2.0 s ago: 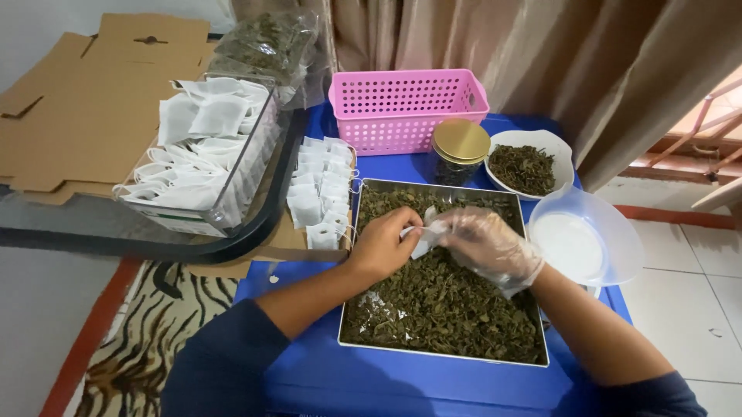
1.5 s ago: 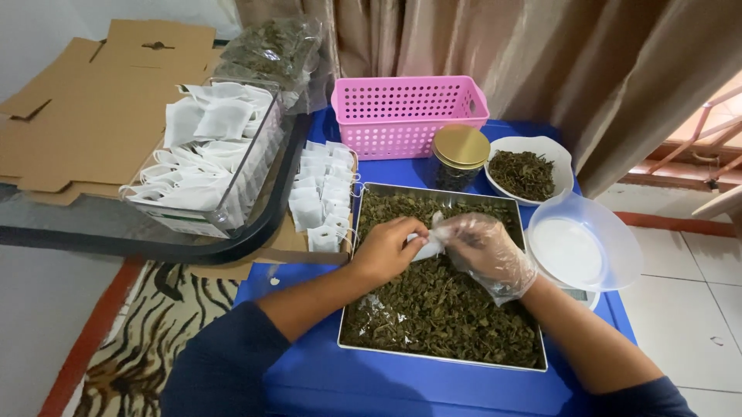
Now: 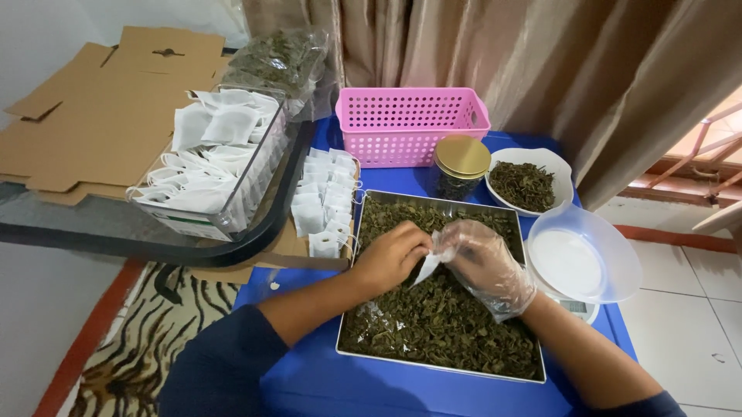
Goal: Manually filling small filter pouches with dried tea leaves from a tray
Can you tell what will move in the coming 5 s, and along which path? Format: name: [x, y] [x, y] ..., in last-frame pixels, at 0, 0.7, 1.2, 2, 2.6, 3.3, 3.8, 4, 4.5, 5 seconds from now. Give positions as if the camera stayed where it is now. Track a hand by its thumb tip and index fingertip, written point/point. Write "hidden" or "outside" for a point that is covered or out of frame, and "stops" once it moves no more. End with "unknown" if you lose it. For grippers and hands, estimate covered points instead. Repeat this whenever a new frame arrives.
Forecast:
small white filter pouch: [429, 264] [424, 266] [435, 267] [430, 265] [428, 270] [423, 240] [425, 238] [426, 237] [426, 245] [419, 238]
left hand: [424, 245]/[429, 249] [422, 243]/[421, 249] [422, 242]/[424, 248] [421, 241]/[424, 246] [426, 250]/[431, 250] [416, 236]/[417, 234] [414, 234]/[417, 233] [416, 236]/[418, 234] [416, 241]/[422, 240] [409, 243]/[413, 240]
right hand: [434, 252]/[439, 251] [434, 260]/[435, 253] [440, 255]/[451, 251] [441, 250]/[443, 251] [430, 269]/[439, 269] [449, 268]/[463, 268] [448, 254]/[453, 251] [440, 276]/[440, 269] [456, 228]/[450, 227] [444, 258]/[445, 259]

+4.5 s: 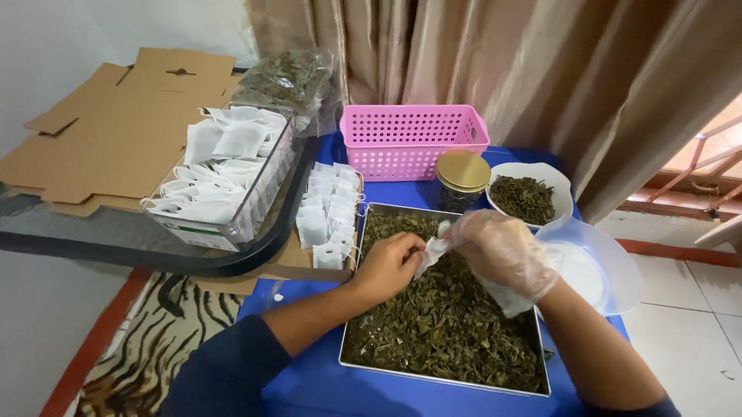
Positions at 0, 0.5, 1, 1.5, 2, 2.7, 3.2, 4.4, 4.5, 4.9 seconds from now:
right hand: [459, 240]/[453, 239] [447, 269]/[447, 271] [440, 229]/[461, 241] [427, 251]/[442, 251] [425, 247]/[433, 251] [443, 240]/[456, 241] [436, 247]/[449, 243] [431, 249]/[437, 241] [434, 250]/[441, 242] [449, 241]/[440, 240]

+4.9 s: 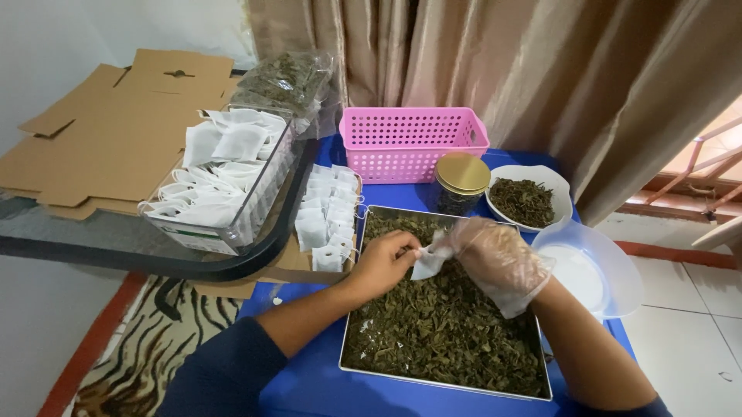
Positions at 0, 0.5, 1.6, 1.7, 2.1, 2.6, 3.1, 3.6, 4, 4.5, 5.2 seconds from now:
small white filter pouch: [427, 264] [431, 261] [420, 263] [419, 259] [417, 250] [424, 253] [425, 258] [423, 262] [419, 261] stops
left hand: [416, 250]/[420, 253] [417, 248]/[420, 251] [413, 249]/[416, 252] [409, 247]/[411, 249] [404, 238]/[407, 239] [412, 246]/[414, 245] [414, 249]/[416, 250] [415, 248]/[417, 250] [413, 255]/[417, 258] [409, 245]/[413, 245] [410, 251]/[414, 256]
right hand: [449, 244]/[440, 243] [435, 242]/[448, 241] [437, 235]/[446, 243] [449, 226]/[456, 239] [445, 271]/[450, 268] [462, 233]/[474, 238] [438, 240]/[452, 244] [432, 249]/[446, 244] [432, 253]/[454, 249] [421, 254]/[432, 251] [424, 253]/[432, 251]

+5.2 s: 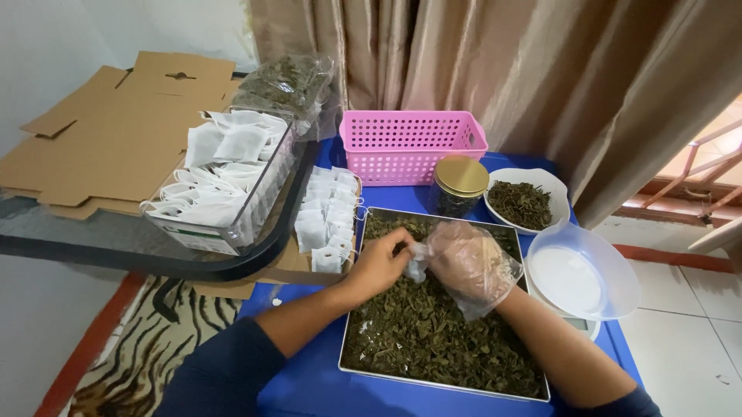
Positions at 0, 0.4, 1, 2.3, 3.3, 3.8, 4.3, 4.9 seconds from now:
small white filter pouch: [416, 264] [416, 266] [416, 264] [418, 260] [417, 255] [414, 256] [415, 255] [419, 248]
left hand: [410, 253]/[414, 258] [408, 249]/[410, 252] [409, 249]/[412, 246] [408, 246]/[410, 245] [410, 245]/[413, 245] [409, 250]/[412, 248] [411, 247]/[413, 246] [423, 267]/[419, 247]
right hand: [423, 256]/[431, 254] [414, 253]/[422, 246] [419, 260]/[426, 255] [438, 249]/[441, 249] [431, 235]/[430, 228] [418, 257]/[429, 253] [420, 254]/[427, 255] [431, 247]/[443, 244]

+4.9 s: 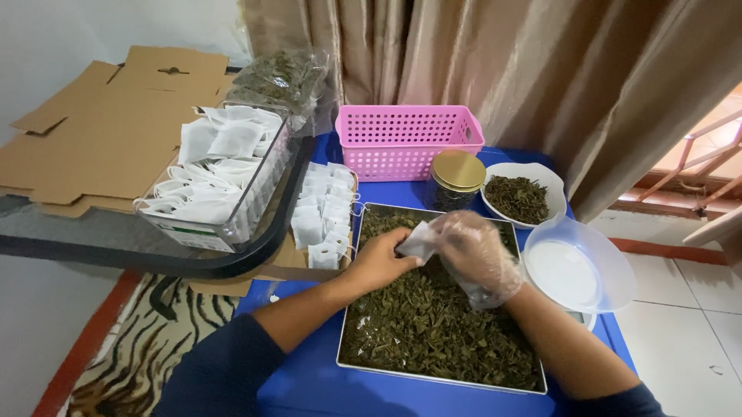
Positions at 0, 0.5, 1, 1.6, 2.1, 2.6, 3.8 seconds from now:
small white filter pouch: [417, 243] [559, 262] [562, 265] [567, 269] [567, 269] [565, 269] [304, 225]
left hand: [421, 262]/[417, 242] [418, 264]/[424, 260] [433, 321]/[452, 293] [431, 318]/[449, 293] [426, 295]/[445, 271] [428, 300]/[436, 274] [426, 301]/[434, 275]
right hand: [429, 242]/[441, 239] [588, 239]/[580, 236] [567, 248]/[552, 241] [564, 329]/[557, 320] [475, 306]/[477, 296] [566, 238]/[578, 257] [327, 200]/[307, 217]

